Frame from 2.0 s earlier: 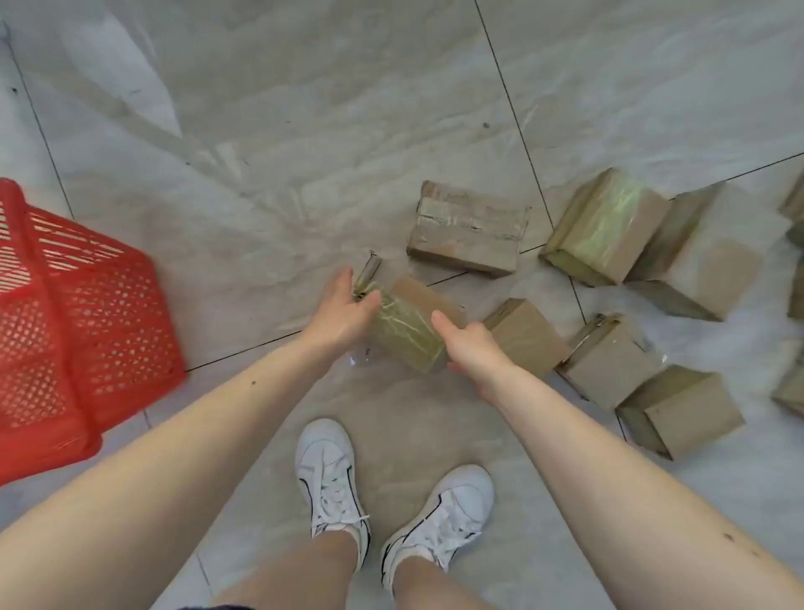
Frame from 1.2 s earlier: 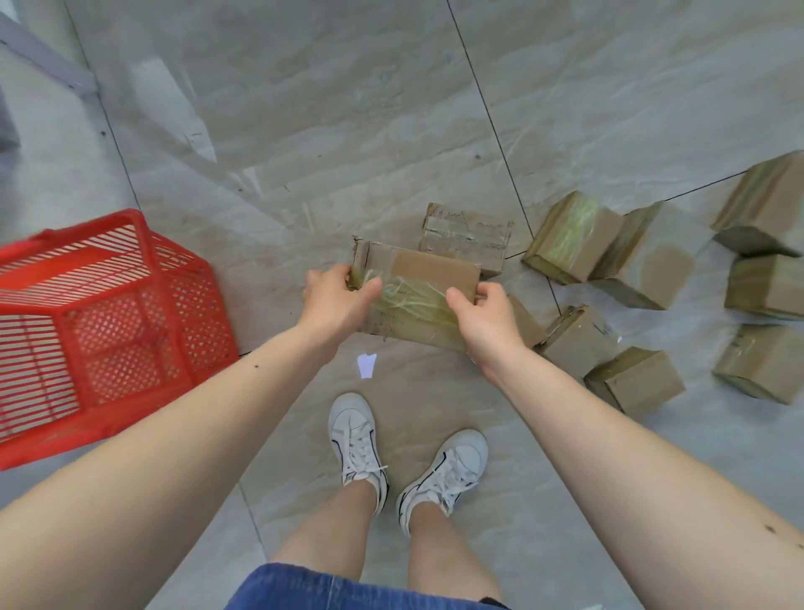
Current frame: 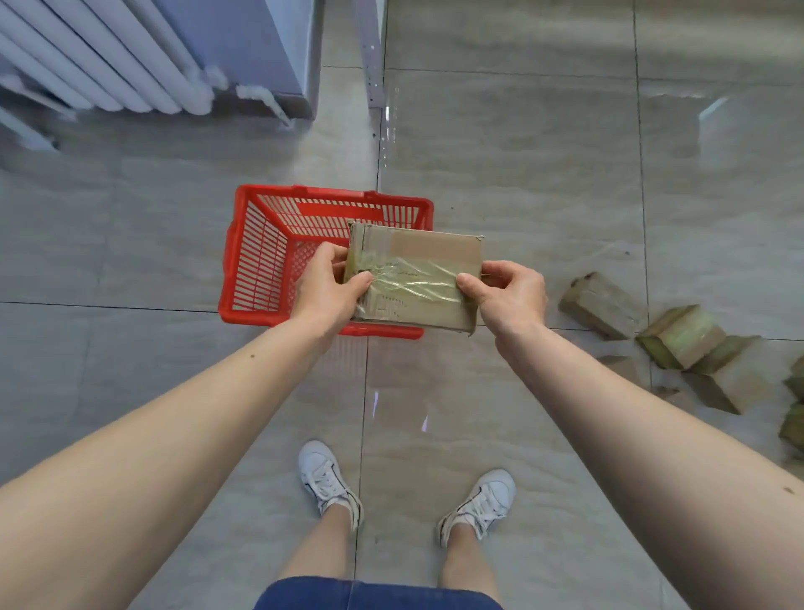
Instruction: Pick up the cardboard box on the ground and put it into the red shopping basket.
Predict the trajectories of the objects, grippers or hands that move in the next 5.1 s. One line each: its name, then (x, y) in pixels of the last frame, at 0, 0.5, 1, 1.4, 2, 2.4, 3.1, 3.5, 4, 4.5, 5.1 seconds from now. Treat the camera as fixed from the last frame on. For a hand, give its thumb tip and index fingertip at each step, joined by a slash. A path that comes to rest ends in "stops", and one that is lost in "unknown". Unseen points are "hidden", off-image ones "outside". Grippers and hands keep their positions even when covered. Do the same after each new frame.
cardboard box with wrinkled yellow-green tape: (415, 278) (318, 246) (308, 253) (315, 259) (311, 253) stops
left hand: (369, 270)/(357, 255) (247, 234)/(266, 209) (257, 234)/(261, 230) (279, 248)/(282, 240) (280, 239)/(284, 229) (274, 208)/(277, 201) (354, 146)/(353, 134) (506, 233)/(500, 212) (664, 280)/(642, 258) (705, 253)/(680, 238) (604, 299)/(597, 290)
right hand: (455, 275)/(467, 268) (342, 235)/(344, 225) (316, 237)/(323, 233) (318, 248)/(328, 245) (318, 242)/(334, 237) (320, 220)/(337, 219) (401, 203)/(415, 200) (554, 293)/(567, 291) (725, 347)/(726, 345) (752, 308)/(756, 311) (628, 318)/(637, 319)

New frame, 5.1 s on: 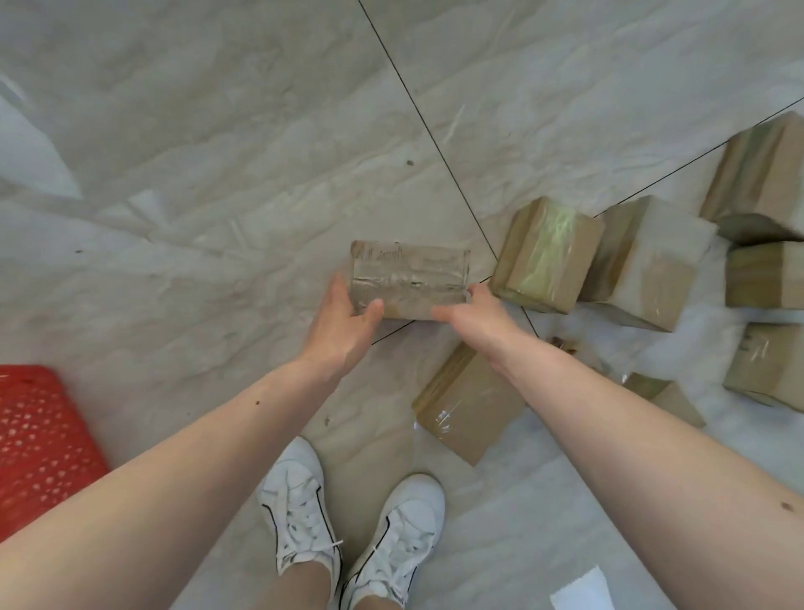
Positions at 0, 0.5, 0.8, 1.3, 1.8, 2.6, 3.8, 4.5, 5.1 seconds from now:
grayish cardboard box with printed text: (410, 280) (394, 273) (312, 263) outside outside outside outside outside outside
left hand: (375, 302)/(363, 282) (349, 293)/(349, 285) (201, 296)/(179, 294) unknown
right hand: (436, 308)/(461, 285) (432, 282)/(447, 266) (332, 249)/(386, 234) outside outside outside outside outside unknown

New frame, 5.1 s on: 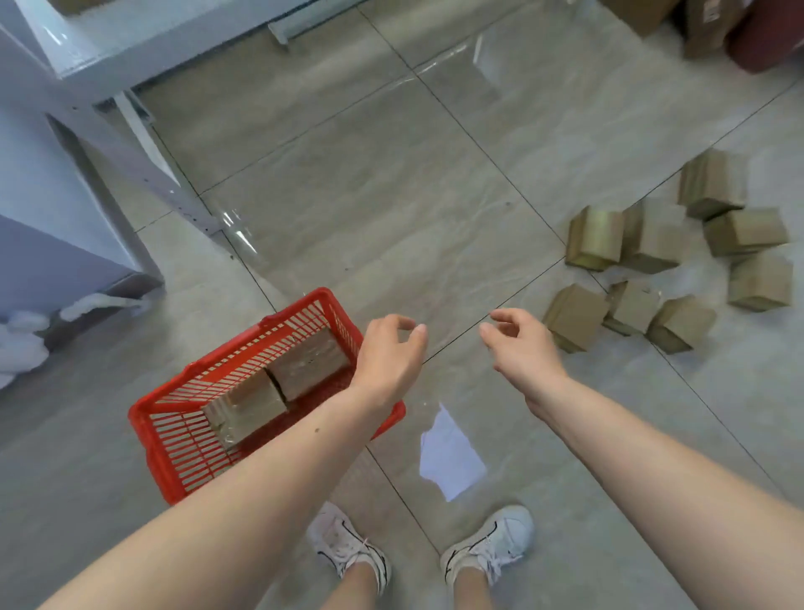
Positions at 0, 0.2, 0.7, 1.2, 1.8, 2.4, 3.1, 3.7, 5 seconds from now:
brown cardboard box with gray tape band: (714, 182) (714, 182) (714, 182) (714, 182) (714, 182) (714, 182) (714, 182) (715, 176) outside
left hand: (424, 323)/(419, 328) (535, 321)/(522, 324) (776, 313)/(761, 322) outside outside outside (767, 186)/(728, 190) (722, 184)/(699, 186) outside
right hand: (482, 324)/(486, 313) (596, 331)/(597, 324) outside outside outside outside (790, 162)/(789, 153) (743, 159)/(741, 148) outside

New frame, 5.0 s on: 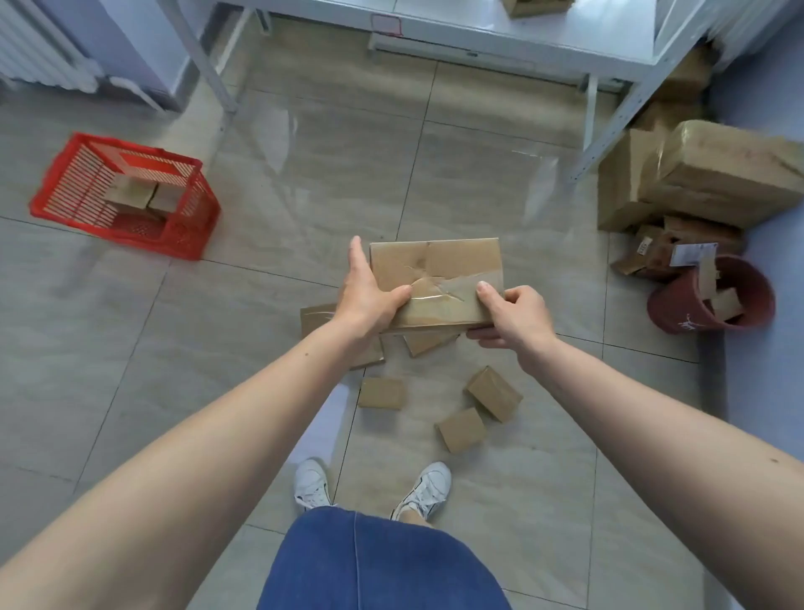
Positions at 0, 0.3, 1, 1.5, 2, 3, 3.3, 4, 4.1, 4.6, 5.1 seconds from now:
brown cardboard box with gray tape band: (437, 284) (301, 279) outside outside outside outside (25, 148) (116, 220) (119, 222) (111, 213) (111, 213)
left hand: (413, 285)/(355, 235) (254, 285)/(224, 263) outside outside outside outside outside/(2, 139) (93, 218)/(103, 211) (96, 218)/(102, 209) (79, 195)/(90, 196) outside
right hand: (477, 284)/(489, 304) (335, 273)/(365, 294) (1, 206)/(14, 239) outside outside outside (43, 151)/(53, 165) (134, 230)/(139, 239) (137, 230)/(143, 239) (115, 203)/(129, 212) (7, 127)/(27, 141)

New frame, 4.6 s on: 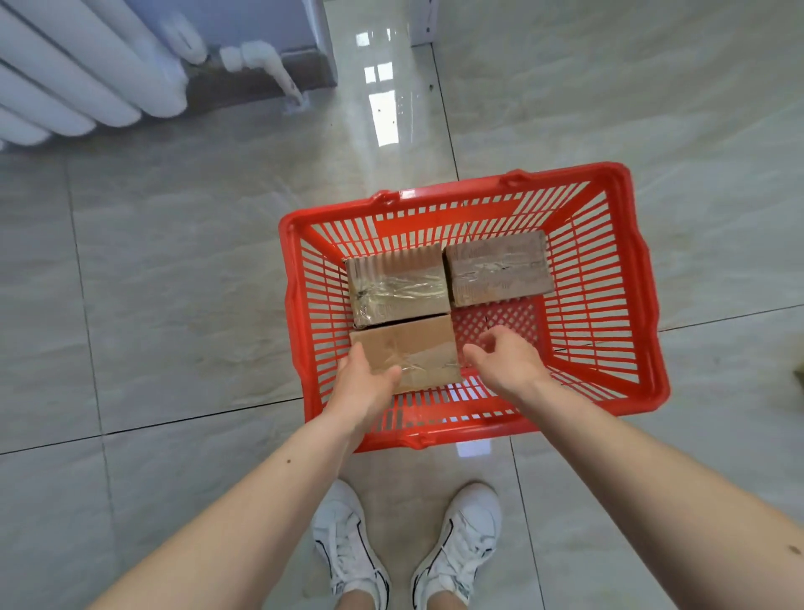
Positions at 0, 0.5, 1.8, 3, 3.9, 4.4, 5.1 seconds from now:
left hand: (405, 362)/(375, 343) outside/(680, 316) unknown
right hand: (467, 342)/(481, 342) outside/(790, 409) unknown

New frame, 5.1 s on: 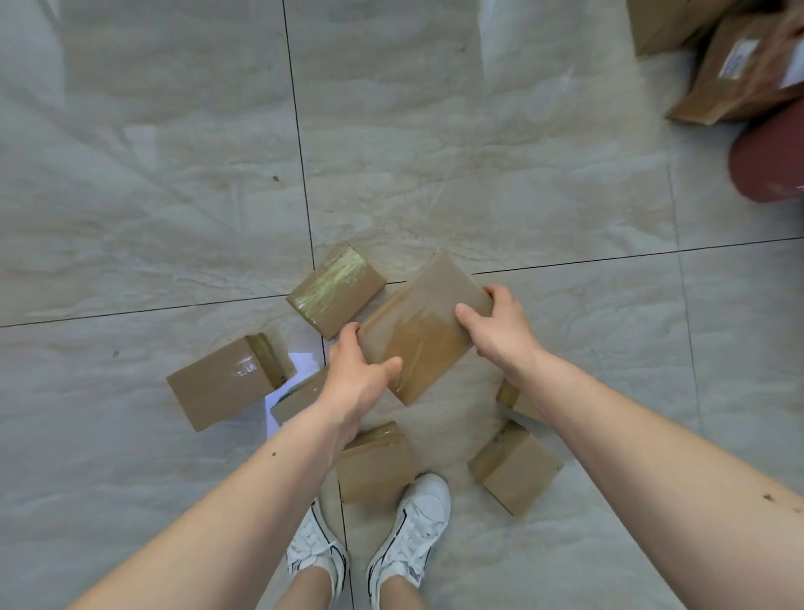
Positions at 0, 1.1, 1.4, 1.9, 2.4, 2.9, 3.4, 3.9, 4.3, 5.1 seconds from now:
pale cardboard box with brown patch: (423, 327) hidden hidden hidden hidden hidden hidden outside outside outside

